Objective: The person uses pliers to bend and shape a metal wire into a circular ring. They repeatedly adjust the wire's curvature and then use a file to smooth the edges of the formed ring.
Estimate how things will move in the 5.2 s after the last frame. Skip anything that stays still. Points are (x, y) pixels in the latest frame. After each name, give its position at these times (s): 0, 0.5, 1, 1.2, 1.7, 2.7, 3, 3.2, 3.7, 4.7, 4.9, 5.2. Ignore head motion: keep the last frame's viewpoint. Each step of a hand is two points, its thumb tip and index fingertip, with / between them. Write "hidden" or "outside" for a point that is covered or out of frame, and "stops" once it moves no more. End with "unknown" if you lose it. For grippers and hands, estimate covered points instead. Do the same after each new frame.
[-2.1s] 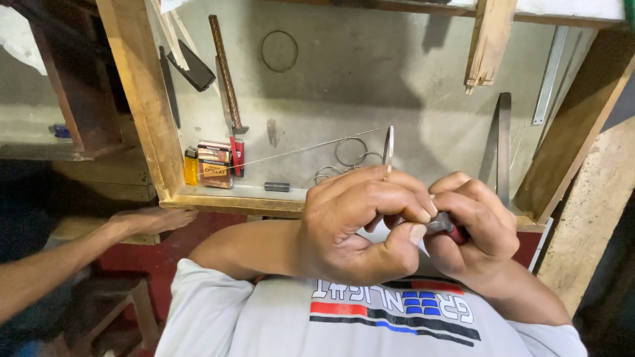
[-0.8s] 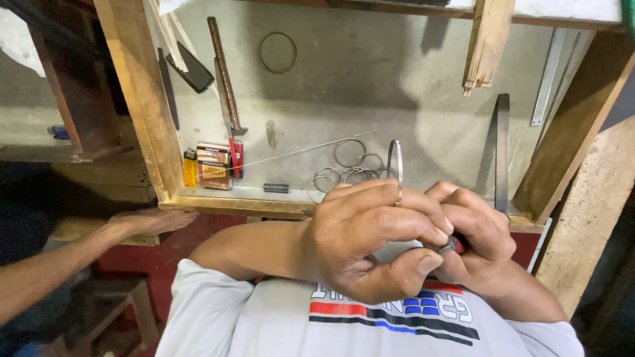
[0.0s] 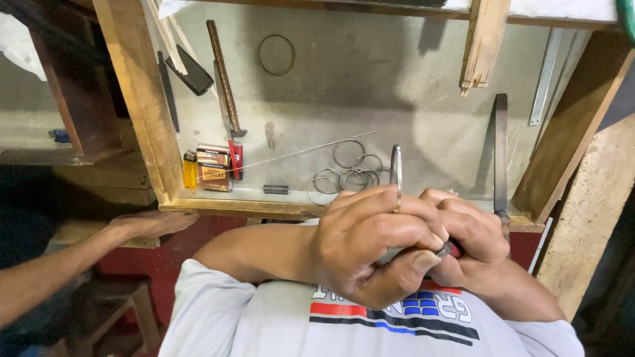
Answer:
red-handled pliers: (449, 249) (448, 257) (450, 255) (449, 256) (447, 256) (443, 235) (443, 231) (442, 230) (445, 234) (446, 223) (449, 218) (452, 219)
silver metal bangle ring: (396, 178) (400, 187) (394, 189) (394, 190) (393, 195) (381, 192) (379, 173) (385, 159) (383, 166) (370, 166) (355, 155) (363, 156)
left hand: (428, 250)/(432, 233) (430, 263)/(431, 250) (434, 262)/(438, 248) (432, 263)/(435, 250) (426, 259)/(433, 253) (421, 252)/(423, 247) (407, 236)/(404, 233) (415, 226)/(404, 217) (422, 252)/(410, 231) (410, 222)/(422, 209) (417, 220)/(405, 182) (419, 216)/(405, 193)
right hand: (427, 251)/(425, 234) (424, 257)/(416, 237) (423, 254)/(419, 234) (425, 255)/(412, 224) (419, 251)/(413, 229) (421, 232)/(423, 217) (429, 229)/(425, 209) (427, 231)/(424, 211) (432, 238)/(425, 215) (438, 216)/(427, 203) (446, 213)/(434, 194) (447, 207)/(441, 191)

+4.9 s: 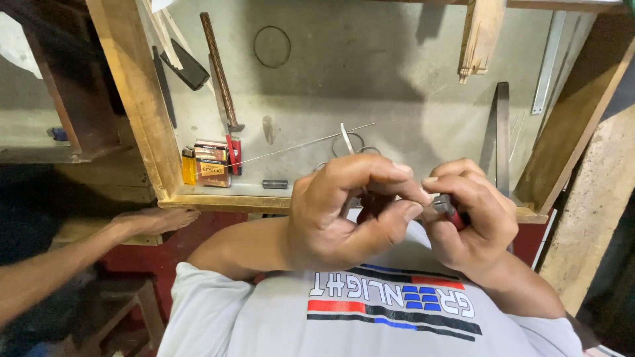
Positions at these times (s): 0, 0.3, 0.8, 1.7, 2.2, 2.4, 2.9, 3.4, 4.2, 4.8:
red-handled pliers: (446, 208) (449, 209) (452, 212) (456, 215) (454, 214) (452, 214) (452, 223) (449, 228) (451, 248) (450, 245)
silver metal bangle ring: (347, 144) (355, 144) (424, 161) (428, 166) (422, 165) (420, 165) (427, 172) (428, 174) (439, 192) (434, 191)
left hand: (411, 209)/(398, 169) (413, 204)/(398, 180) (427, 211)/(431, 192) (433, 224)/(436, 211) (432, 221)/(430, 208) (433, 220)/(428, 208) (432, 230)/(431, 217) (431, 240)/(440, 222) (433, 264)/(441, 244) (438, 257)/(441, 242)
right hand: (444, 203)/(432, 183) (445, 196)/(438, 180) (442, 218)/(435, 192) (450, 204)/(443, 189) (451, 202)/(439, 185) (449, 202)/(437, 189) (441, 229)/(435, 202) (426, 235)/(431, 209) (425, 244)/(433, 234) (427, 237)/(428, 229)

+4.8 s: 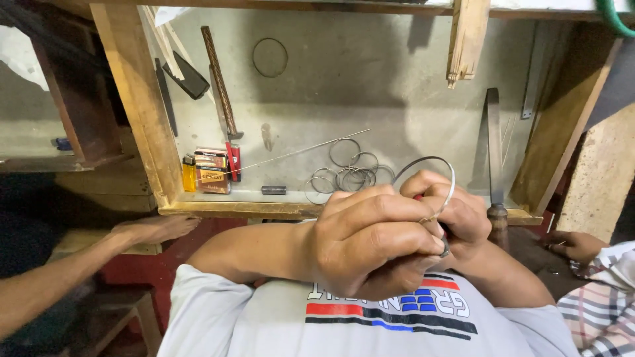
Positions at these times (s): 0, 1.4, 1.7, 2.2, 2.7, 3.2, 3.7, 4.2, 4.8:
red-handled pliers: (443, 243) (439, 246) (440, 245) (442, 241) (437, 238) (435, 235) (438, 226) (446, 229) (453, 226)
silver metal bangle ring: (424, 188) (427, 195) (427, 198) (421, 195) (413, 194) (417, 182) (414, 177) (424, 184) (427, 198)
left hand: (430, 251)/(432, 236) (420, 252)/(427, 242) (421, 258)/(427, 245) (428, 259)/(436, 242) (409, 262)/(422, 237) (410, 246)/(419, 220) (408, 230)/(416, 209) (410, 238)/(421, 221) (409, 228)/(409, 230)
right hand: (421, 234)/(422, 228) (412, 238)/(435, 243) (410, 232)/(435, 239) (417, 242)/(430, 239) (421, 232)/(418, 245) (424, 235)/(409, 226) (440, 214)/(428, 193) (448, 210)/(439, 198) (467, 211)/(451, 192)

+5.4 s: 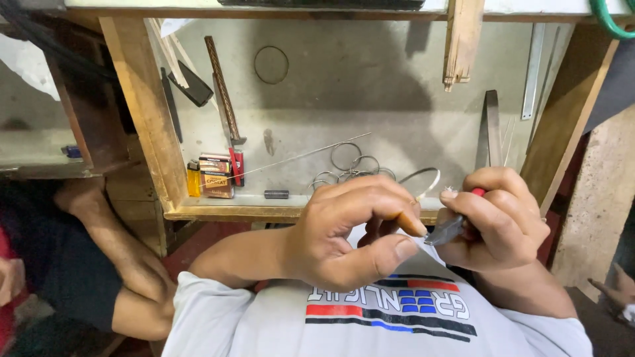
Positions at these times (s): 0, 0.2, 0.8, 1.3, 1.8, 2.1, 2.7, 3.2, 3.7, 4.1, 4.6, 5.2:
red-handled pliers: (454, 227) (453, 225) (502, 206) (456, 210) (456, 209) (457, 210) (457, 209) (458, 217) (463, 214) (465, 213) (465, 210) (456, 220)
silver metal bangle ring: (419, 185) (416, 182) (433, 186) (422, 170) (416, 163) (415, 162) (411, 158) (420, 175) (422, 180) (426, 178) (415, 168) (404, 162)
left hand: (411, 243)/(416, 230) (416, 242)/(419, 226) (397, 204)/(411, 212) (394, 201)/(403, 203) (403, 210)/(412, 202) (403, 208)/(412, 201) (401, 205)/(410, 199) (401, 212)/(405, 213) (403, 218)/(414, 218) (406, 218)/(416, 214) (407, 216)/(414, 208) (411, 221)/(420, 200)
right hand: (455, 202)/(449, 193) (453, 206)/(445, 192) (475, 214)/(456, 194) (445, 190)/(449, 179) (445, 181)/(458, 177) (443, 181)/(458, 177) (452, 178)/(456, 178) (462, 197)/(459, 183) (459, 187)/(461, 177) (465, 182)/(462, 176) (470, 172)/(463, 174) (455, 216)/(431, 212)

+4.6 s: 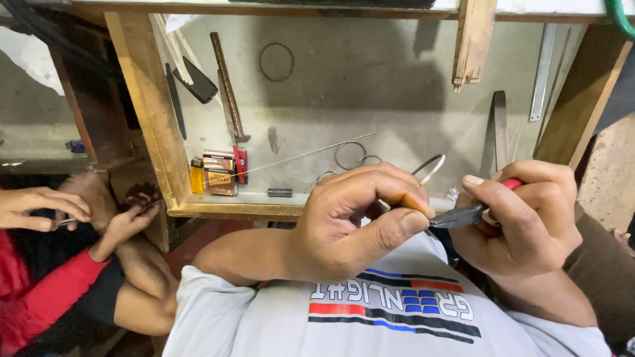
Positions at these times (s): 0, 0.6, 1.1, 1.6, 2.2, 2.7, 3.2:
red-handled pliers: (473, 214) (464, 224) (462, 229) (460, 228) (466, 229) stops
silver metal bangle ring: (427, 173) (415, 166) (411, 168) (427, 170) (423, 169) (423, 169) (428, 172)
right hand: (479, 176)/(473, 178) (463, 220)/(439, 216) (460, 229)/(437, 222) (450, 226)/(431, 219) (470, 230)/(440, 218) (474, 229)/(442, 218) (469, 225)/(446, 221)

